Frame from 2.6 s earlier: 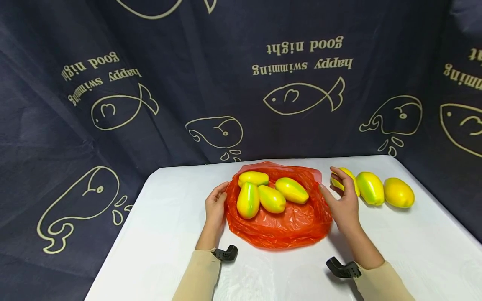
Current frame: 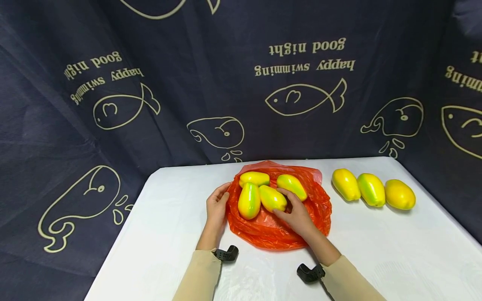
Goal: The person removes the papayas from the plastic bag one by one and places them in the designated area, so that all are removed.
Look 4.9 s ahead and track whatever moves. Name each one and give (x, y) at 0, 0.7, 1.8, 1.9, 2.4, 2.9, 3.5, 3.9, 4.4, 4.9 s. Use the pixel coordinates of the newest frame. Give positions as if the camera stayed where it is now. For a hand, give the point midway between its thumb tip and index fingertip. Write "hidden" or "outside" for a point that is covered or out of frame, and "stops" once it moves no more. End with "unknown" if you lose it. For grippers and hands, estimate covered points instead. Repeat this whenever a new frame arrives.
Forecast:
yellow-green papaya: (273, 199) (273, 199) (292, 194) (296, 197) (316, 196) (330, 200) (350, 203) (362, 206) (369, 210) (370, 211)
right hand: (276, 200) (277, 200) (301, 195) (306, 195) (330, 194) (347, 195) (367, 200) (378, 201) (387, 206) (388, 208)

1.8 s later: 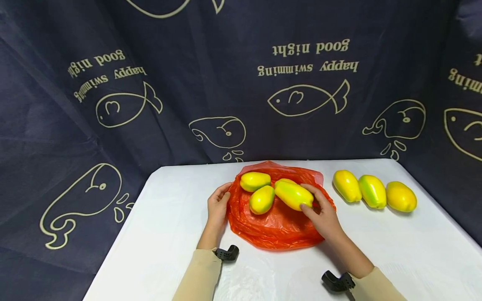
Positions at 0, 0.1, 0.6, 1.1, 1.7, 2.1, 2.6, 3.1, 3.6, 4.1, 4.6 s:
yellow-green papaya: (294, 195) (298, 197) (318, 197) (332, 201) (351, 205) (364, 208) (370, 211) (372, 213) (375, 217) stops
right hand: (303, 195) (307, 195) (331, 195) (348, 196) (369, 201) (380, 203) (388, 208) (390, 209) (395, 209) (396, 210) (403, 203)

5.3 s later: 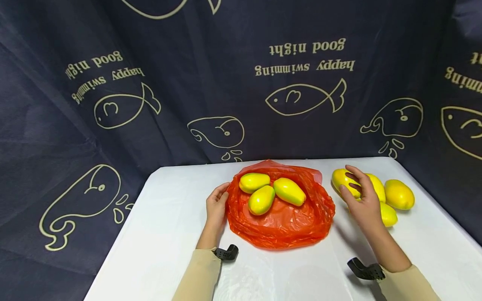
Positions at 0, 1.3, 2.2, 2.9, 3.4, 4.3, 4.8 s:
left hand: (229, 188) (228, 188) (226, 182) (246, 178) (259, 188) (266, 199) (265, 200)
right hand: (346, 177) (317, 176) stops

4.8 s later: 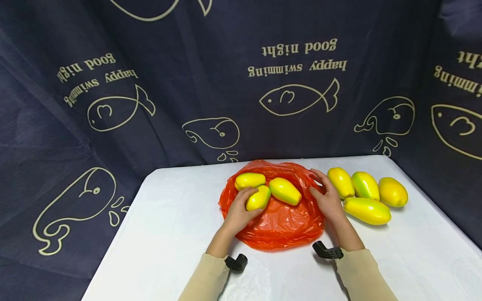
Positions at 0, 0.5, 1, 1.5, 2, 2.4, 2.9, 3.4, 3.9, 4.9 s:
yellow-green papaya: (258, 200) (256, 199) (255, 194) (238, 183) (216, 176) (206, 178) (202, 183) (202, 187) (203, 189) hidden
left hand: (260, 200) (259, 199) (256, 194) (238, 182) (216, 175) (205, 178) (201, 183) (201, 187) (202, 189) unknown

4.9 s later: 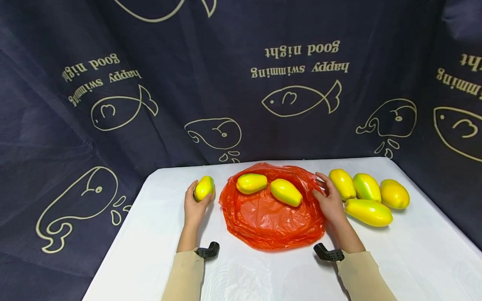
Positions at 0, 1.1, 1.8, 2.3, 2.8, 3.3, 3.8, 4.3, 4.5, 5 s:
yellow-green papaya: (252, 183) (252, 183) (253, 183) (253, 183) (252, 183) (252, 183) (253, 183) (251, 181) (250, 180) (238, 173)

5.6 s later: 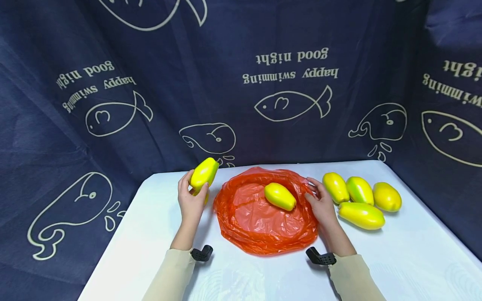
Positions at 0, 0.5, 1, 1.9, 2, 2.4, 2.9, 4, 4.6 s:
yellow-green papaya: (204, 174) (184, 179) (178, 189) (181, 195) (183, 195) (184, 196) (189, 196) stops
left hand: (200, 177) (180, 183) (174, 191) (177, 198) (178, 198) (180, 199) (180, 198) (185, 191) (206, 177)

